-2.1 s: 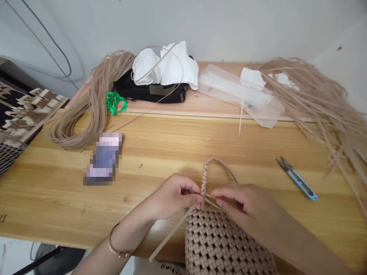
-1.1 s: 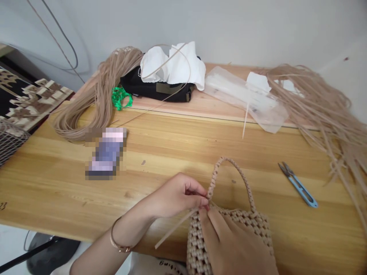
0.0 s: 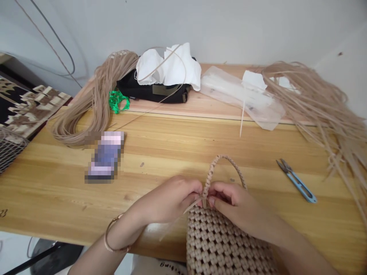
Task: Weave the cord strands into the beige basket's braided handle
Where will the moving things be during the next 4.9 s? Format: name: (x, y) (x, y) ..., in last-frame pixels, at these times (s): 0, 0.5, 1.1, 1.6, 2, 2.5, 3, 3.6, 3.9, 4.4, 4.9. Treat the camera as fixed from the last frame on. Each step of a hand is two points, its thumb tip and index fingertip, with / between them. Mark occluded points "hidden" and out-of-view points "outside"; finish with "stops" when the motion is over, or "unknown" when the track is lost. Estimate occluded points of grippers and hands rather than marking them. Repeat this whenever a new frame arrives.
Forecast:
beige working cord strands: (189, 209) (190, 214) (192, 212) (191, 213) (191, 212) (202, 203) (189, 219) (185, 240) (212, 216) (220, 214) (221, 209)
left hand: (198, 195)/(203, 207) (200, 195)/(203, 203) (202, 191)/(207, 201) (209, 198)/(204, 203) (208, 198)/(208, 201) (205, 204)/(209, 205) (205, 202)/(209, 205) (206, 201)/(204, 203) (204, 195)/(207, 209) (211, 204)/(207, 192) (212, 197)/(208, 199)
right hand: (210, 199)/(200, 204) (207, 199)/(198, 201) (207, 194)/(200, 189) (207, 194)/(206, 199) (213, 198)/(210, 211) (215, 201)/(223, 221) (216, 200)/(221, 217) (213, 197)/(212, 210) (213, 197)/(213, 212) (212, 197)/(222, 217) (220, 201)/(223, 221)

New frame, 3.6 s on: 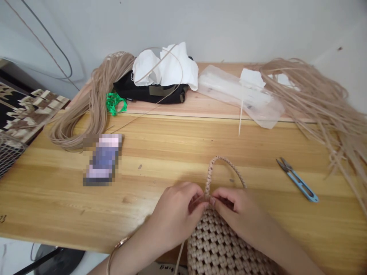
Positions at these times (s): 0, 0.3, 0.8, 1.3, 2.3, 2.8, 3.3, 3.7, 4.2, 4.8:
beige working cord strands: (183, 243) (211, 219) (219, 216) (219, 211) (189, 228) (213, 198) (185, 220) (186, 222) (186, 222) (206, 197)
left hand: (204, 203)/(203, 205) (202, 197)/(205, 211) (210, 206)/(205, 193) (211, 198)/(207, 201) (211, 198)/(199, 195) (210, 202)/(202, 197) (201, 206)/(208, 204) (200, 205)/(205, 204) (204, 200)/(204, 200) (203, 194)/(208, 201)
right hand: (212, 198)/(211, 212) (212, 198)/(212, 214) (211, 199)/(221, 219) (219, 202)/(222, 223) (216, 197)/(215, 202) (212, 198)/(209, 205) (213, 200)/(213, 210) (211, 201)/(213, 212) (214, 198)/(212, 209) (212, 196)/(214, 209)

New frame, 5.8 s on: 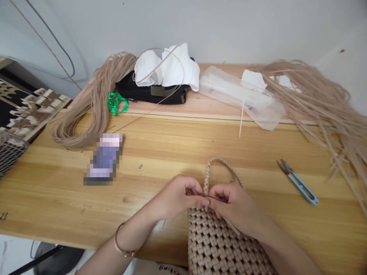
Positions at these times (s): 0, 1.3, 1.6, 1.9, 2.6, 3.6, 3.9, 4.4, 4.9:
beige working cord strands: (212, 200) (205, 202) (202, 205) (203, 212) (202, 200) (198, 201) (202, 202) (198, 205) (200, 206)
left hand: (212, 203)/(204, 203) (204, 203)/(206, 213) (206, 204)/(209, 214) (210, 202)/(207, 213) (204, 197)/(204, 210) (196, 197)/(196, 209) (196, 198)/(197, 208) (202, 195)/(204, 203) (202, 198)/(207, 206)
right hand: (207, 199)/(215, 212) (227, 218)/(209, 217) (221, 216)/(206, 219) (215, 227)/(203, 218) (214, 204)/(205, 211) (206, 202)/(202, 206) (206, 201)/(202, 204) (205, 201)/(200, 199) (207, 201)/(203, 199)

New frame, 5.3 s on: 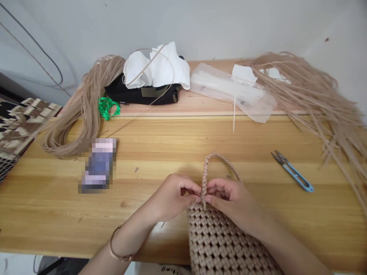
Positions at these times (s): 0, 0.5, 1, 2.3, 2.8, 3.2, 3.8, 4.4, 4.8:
beige working cord strands: (200, 199) (196, 197) (198, 195) (198, 197) (191, 201) (172, 219) (205, 203) (207, 206) (198, 209)
left hand: (200, 200)/(205, 200) (203, 205)/(206, 201) (202, 201)/(205, 193) (198, 197)/(203, 200) (196, 202)/(200, 195) (208, 207)/(201, 208) (202, 200)/(198, 209) (204, 202)/(201, 210) (203, 206)/(204, 213)
right hand: (206, 198)/(203, 197) (207, 197)/(203, 195) (207, 197)/(201, 193) (205, 198)/(208, 208) (204, 197)/(223, 208) (201, 201)/(209, 218) (216, 200)/(210, 210) (221, 216)/(212, 220) (214, 227)/(196, 219)

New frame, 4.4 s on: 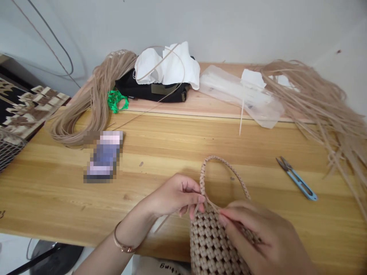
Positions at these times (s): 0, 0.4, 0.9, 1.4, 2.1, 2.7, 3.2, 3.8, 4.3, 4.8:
beige working cord strands: (211, 205) (203, 207) (203, 214) (212, 213) (203, 207) (199, 208) (195, 219) (230, 219) (230, 217) (213, 198)
left hand: (208, 200)/(204, 209) (208, 204)/(208, 211) (209, 213)/(212, 212) (209, 203)/(209, 213) (210, 201)/(211, 210) (210, 204)/(214, 209) (213, 207)/(213, 213) (219, 203)/(215, 210) (216, 202)/(214, 205) (216, 198)/(211, 207)
right hand: (226, 215)/(216, 219) (219, 225)/(200, 217) (215, 226)/(198, 220) (231, 227)/(217, 224) (217, 198)/(210, 209) (220, 202)/(215, 214) (221, 205)/(216, 218) (220, 204)/(217, 218) (220, 195)/(212, 208) (219, 195)/(214, 206)

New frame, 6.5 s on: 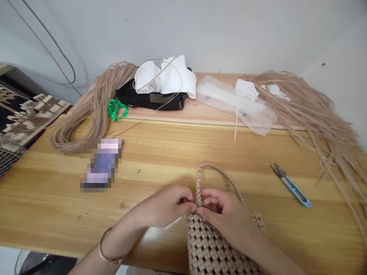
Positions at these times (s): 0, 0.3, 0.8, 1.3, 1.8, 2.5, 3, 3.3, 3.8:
beige working cord strands: (182, 218) (182, 226) (183, 223) (201, 210) (199, 210) (199, 211) (203, 215) (204, 218) (191, 223)
left hand: (195, 206)/(191, 216) (195, 210)/(189, 219) (193, 211)/(189, 219) (194, 209)/(203, 208) (195, 204)/(201, 212) (187, 206)/(193, 213) (195, 207)/(192, 221) stops
right hand: (199, 209)/(194, 199) (200, 208)/(194, 202) (199, 209)/(196, 207) (201, 208)/(193, 204) (199, 208)/(193, 203) (201, 209)/(196, 205) (219, 226)/(204, 225) (211, 217)/(211, 242) (198, 213)/(206, 212)

